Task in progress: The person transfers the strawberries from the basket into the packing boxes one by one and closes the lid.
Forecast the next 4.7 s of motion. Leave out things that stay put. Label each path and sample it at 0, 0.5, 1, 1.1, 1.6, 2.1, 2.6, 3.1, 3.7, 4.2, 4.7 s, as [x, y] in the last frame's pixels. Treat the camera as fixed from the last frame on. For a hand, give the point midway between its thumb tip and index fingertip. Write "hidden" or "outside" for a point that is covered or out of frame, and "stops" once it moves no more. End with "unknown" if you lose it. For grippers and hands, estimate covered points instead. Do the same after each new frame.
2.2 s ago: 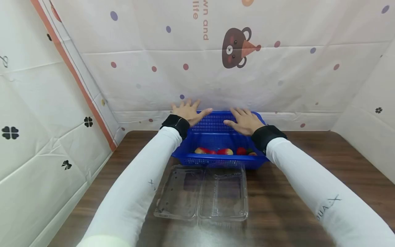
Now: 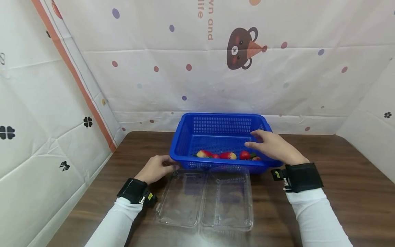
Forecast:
clear plastic clamshell box: [206, 199] [208, 201] [211, 202] stops
left hand: [178, 168] [179, 176] [180, 174] stops
right hand: [250, 139] [247, 144] [244, 148] [244, 148] [242, 153] [242, 155] [242, 155] [243, 156] [243, 153] [244, 151] [244, 149]

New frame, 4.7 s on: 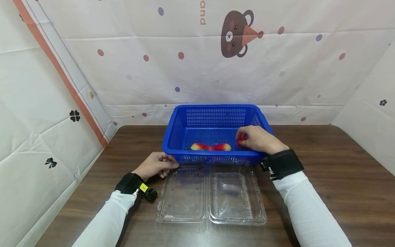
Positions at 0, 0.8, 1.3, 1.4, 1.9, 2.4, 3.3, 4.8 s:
round red cherry with stem: [241, 141] [240, 140] [239, 140] [239, 139] [239, 136] [239, 134] [236, 135] [228, 156]
right hand: [241, 141] [239, 143] [239, 142] [239, 141] [238, 139] [239, 138] [236, 140] [228, 162]

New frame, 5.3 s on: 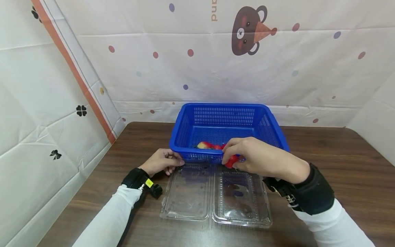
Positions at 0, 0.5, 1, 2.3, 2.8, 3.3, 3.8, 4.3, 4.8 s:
round red cherry with stem: [231, 162] [229, 168] [226, 172] [225, 178] stops
right hand: [231, 168] [226, 175] [223, 180] [225, 184] [224, 185] [223, 184] [222, 182] [221, 179] [225, 166]

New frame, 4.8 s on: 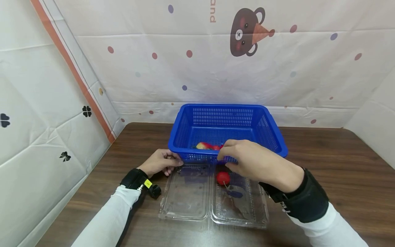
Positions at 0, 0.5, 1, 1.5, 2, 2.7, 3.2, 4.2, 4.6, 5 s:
right hand: [224, 166] [230, 157] [239, 148] [243, 144] [248, 142] [251, 142] [252, 143] [251, 146] [249, 148] [248, 150]

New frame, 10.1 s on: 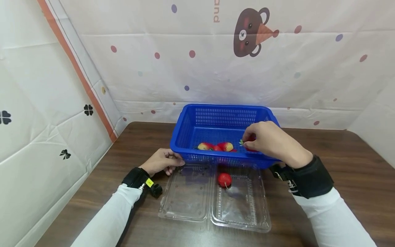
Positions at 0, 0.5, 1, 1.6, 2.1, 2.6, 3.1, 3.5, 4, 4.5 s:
red strawberry with green leaves: [250, 143] [248, 145] [241, 157] [238, 163] [232, 170] [228, 176] [228, 179] [233, 186] [236, 187] [238, 187]
right hand: [245, 146] [242, 150] [235, 162] [232, 170] [228, 178] [225, 183] [226, 185] [231, 184] stops

